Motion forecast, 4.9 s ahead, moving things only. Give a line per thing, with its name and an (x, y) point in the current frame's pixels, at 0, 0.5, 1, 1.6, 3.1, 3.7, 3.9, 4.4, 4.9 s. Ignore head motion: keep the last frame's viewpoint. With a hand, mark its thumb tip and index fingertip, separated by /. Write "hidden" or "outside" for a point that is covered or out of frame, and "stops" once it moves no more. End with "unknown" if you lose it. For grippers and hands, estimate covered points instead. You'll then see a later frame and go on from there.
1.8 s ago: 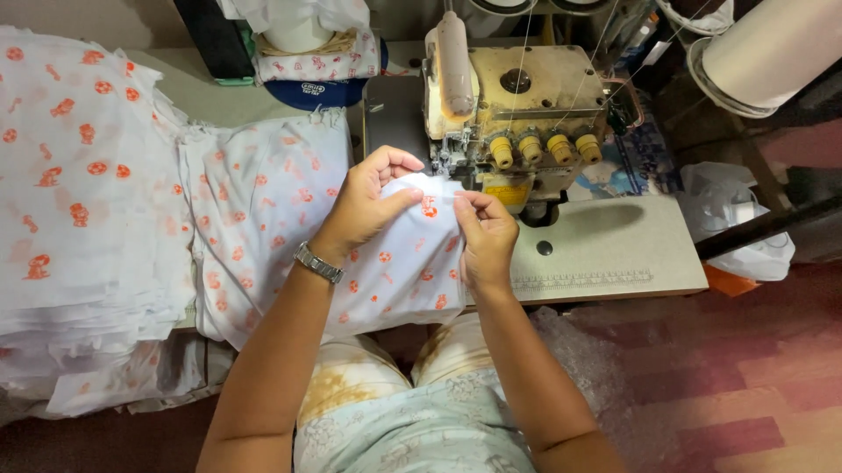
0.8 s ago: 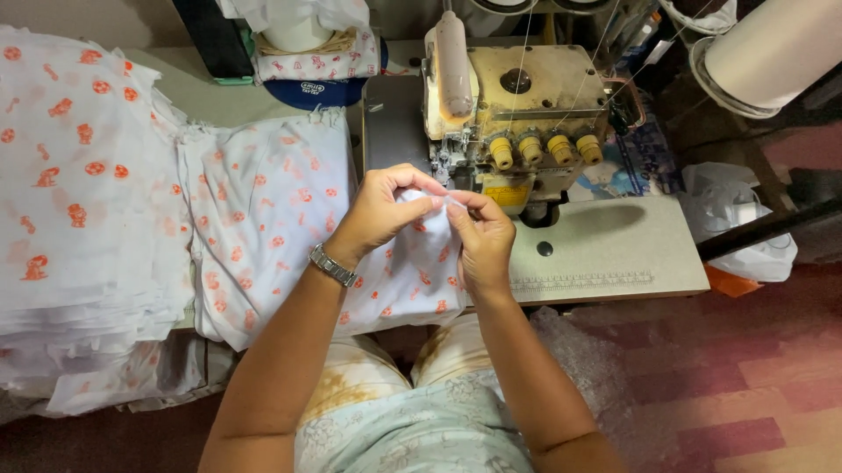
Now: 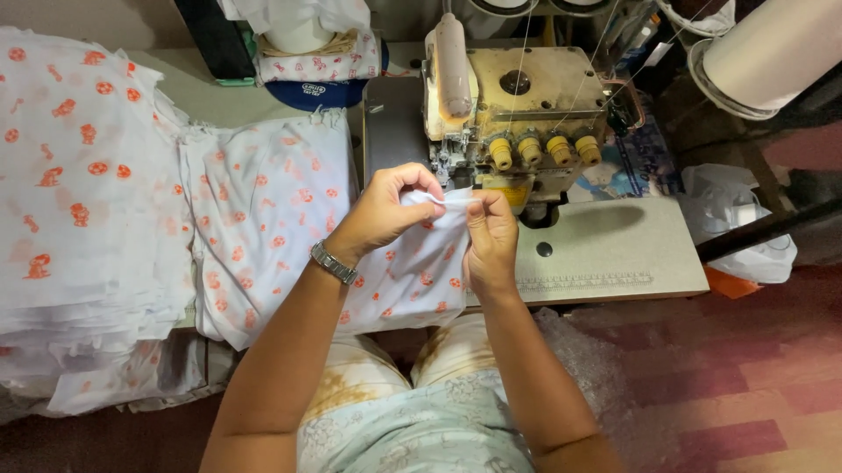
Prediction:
left hand: (442, 212)/(447, 196) (444, 201)/(441, 193) (428, 176)/(432, 174) (436, 201)/(439, 187) (462, 202)/(465, 186) (431, 170)/(431, 169) (427, 166)/(428, 165) (427, 162)/(430, 163) (428, 178)/(423, 179)
right hand: (473, 199)/(467, 203) (451, 199)/(459, 197) (468, 181)/(468, 181) (466, 189)/(474, 184) (462, 195)/(476, 194) (434, 259)/(448, 255) (434, 258)/(444, 257) (441, 256)/(451, 254) (437, 270)/(448, 263)

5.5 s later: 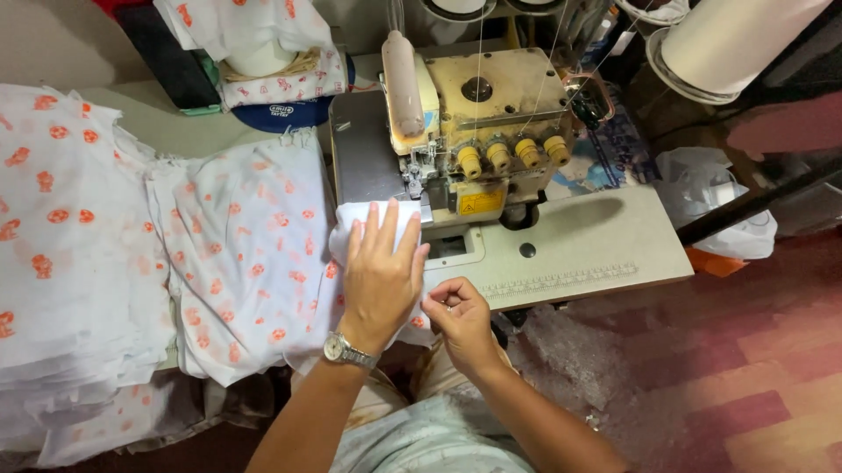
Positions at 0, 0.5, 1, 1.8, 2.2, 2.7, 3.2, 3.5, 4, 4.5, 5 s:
white fabric piece with orange prints: (362, 279) (366, 272) (378, 280) (349, 297) (358, 278) (349, 287) (331, 304) (331, 303) (332, 302) (324, 301) (321, 297)
left hand: (425, 241)/(417, 214) (434, 227)/(428, 197) (422, 230)/(391, 175) (279, 307)/(275, 306) (309, 306)/(300, 291) (384, 384)/(392, 375) (344, 354)/(352, 337) (339, 357)/(346, 340) (335, 347)/(341, 341) (302, 344)/(310, 337) (300, 346)/(312, 330)
right hand: (423, 298)/(433, 291) (432, 282)/(444, 277) (432, 286)/(437, 275) (428, 365)/(407, 365) (396, 361)/(383, 355) (409, 354)/(392, 362) (372, 367)/(362, 332) (356, 348)/(346, 347) (350, 346)/(349, 356) (319, 358)/(319, 359) (315, 342)/(313, 346)

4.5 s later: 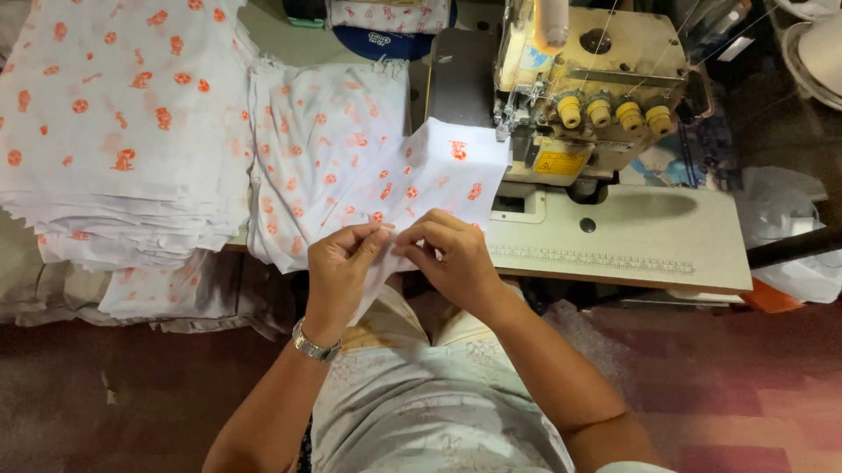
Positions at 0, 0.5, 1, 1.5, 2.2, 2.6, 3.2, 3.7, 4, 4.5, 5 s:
white fabric piece with orange prints: (412, 197) (410, 193) (409, 193) (409, 191) (421, 230) (417, 227) (418, 228) (419, 227) (420, 227) (423, 228) (438, 210)
left hand: (382, 232)/(387, 230) (382, 232)/(393, 222) (381, 232)/(389, 223) (389, 234)/(388, 229) (469, 346)/(454, 354) (468, 353)/(458, 354) (475, 355)/(464, 356) (475, 357)/(462, 358) (472, 355)/(459, 356) (451, 354)/(453, 352) (422, 219)/(424, 218)
right hand: (398, 244)/(399, 244) (394, 233)/(393, 234) (393, 226)/(395, 225) (394, 230)/(403, 227) (480, 234)/(493, 226) (467, 267)/(475, 260) (473, 288)/(480, 278) (483, 262)/(486, 260) (486, 264)/(490, 261) (492, 262)/(492, 261) (475, 267)/(477, 258)

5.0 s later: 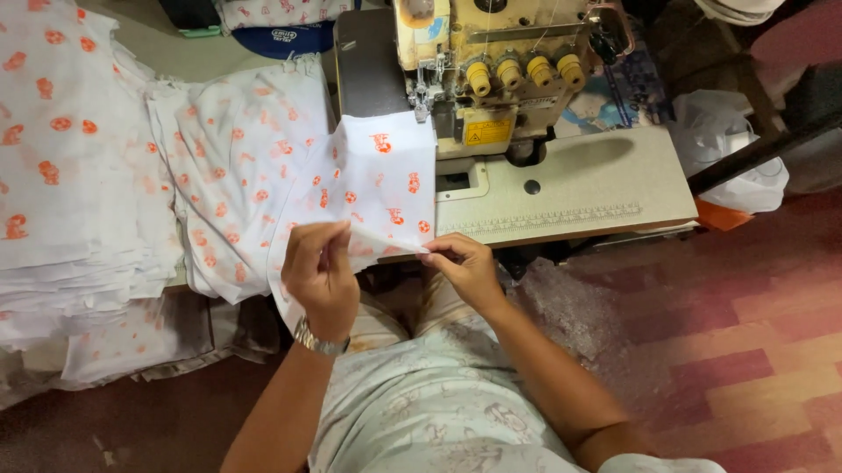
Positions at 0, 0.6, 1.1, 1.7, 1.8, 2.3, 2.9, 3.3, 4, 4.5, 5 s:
white fabric piece with orange prints: (366, 210) (388, 189) (391, 186) (392, 184) (393, 185) (391, 173) (389, 162) (384, 151) (372, 128) (373, 122) (370, 116)
left hand: (343, 226)/(345, 225) (385, 136)/(384, 136) (391, 138)/(389, 136) (392, 134)/(390, 131) (392, 134)/(390, 131) (389, 123)/(388, 123) (385, 107)/(377, 111) (393, 102)/(383, 102) (377, 105)/(376, 91) (373, 102)/(370, 79) (370, 91)/(360, 68)
right hand: (422, 256)/(422, 248) (426, 254)/(430, 248) (430, 253)/(434, 249) (428, 254)/(431, 251) (429, 254)/(431, 252) (427, 243)/(430, 241) (421, 222)/(426, 219) (423, 203)/(427, 201) (424, 172)/(430, 170) (423, 151)/(429, 149) (428, 133)/(427, 126)

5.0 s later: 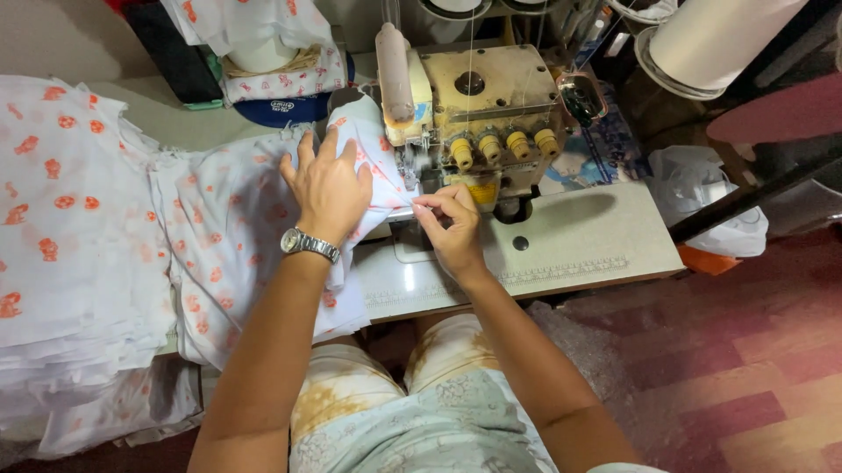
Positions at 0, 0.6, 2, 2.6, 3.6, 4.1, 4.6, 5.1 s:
white fabric piece with orange prints: (362, 191) (361, 189) (333, 234) (374, 282) (385, 279) (356, 300) (335, 345) (331, 278)
left hand: (362, 167)/(352, 146) (357, 157)/(339, 136) (306, 205)/(280, 176) (362, 296)/(360, 293) (321, 277)/(325, 268) (332, 271)/(359, 255) (230, 312)/(243, 278) (237, 225)/(228, 204)
right hand: (417, 206)/(416, 201) (419, 223)/(420, 201) (412, 269)/(411, 243) (401, 237)/(399, 229) (449, 253)/(454, 249) (369, 301)/(379, 242) (404, 319)/(406, 316) (417, 218)/(422, 213)

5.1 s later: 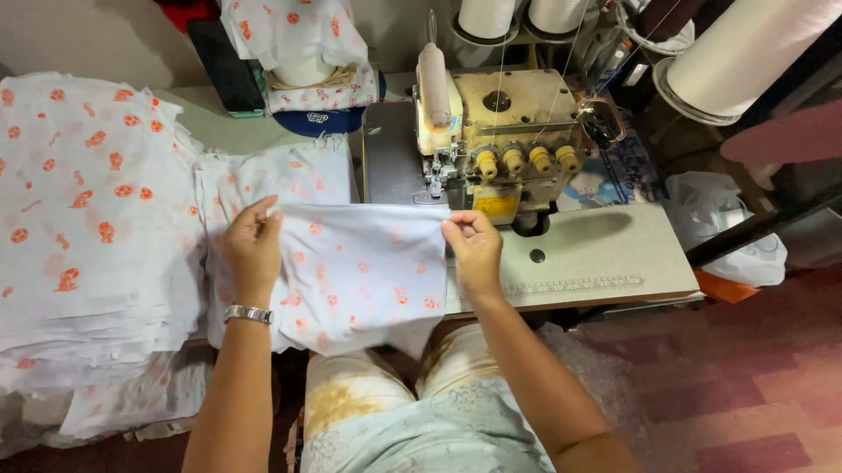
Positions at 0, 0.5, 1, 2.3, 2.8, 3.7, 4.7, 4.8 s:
white fabric piece with orange prints: (358, 273) (373, 285) (379, 288) (381, 285) (382, 282) (377, 275) (391, 269) (391, 270)
left hand: (276, 220)/(270, 200) (418, 226)/(421, 216) (414, 222)/(418, 220) (408, 229)/(407, 224) (411, 220)/(410, 218) (414, 194)/(415, 191) (426, 191)/(422, 189) (426, 190)/(422, 188)
right hand: (442, 222)/(447, 218) (428, 229)/(437, 221) (420, 233)/(432, 229) (427, 225)/(437, 224) (430, 220)/(440, 222) (415, 249)/(429, 246) (435, 236)/(446, 232) (432, 236)/(443, 233)

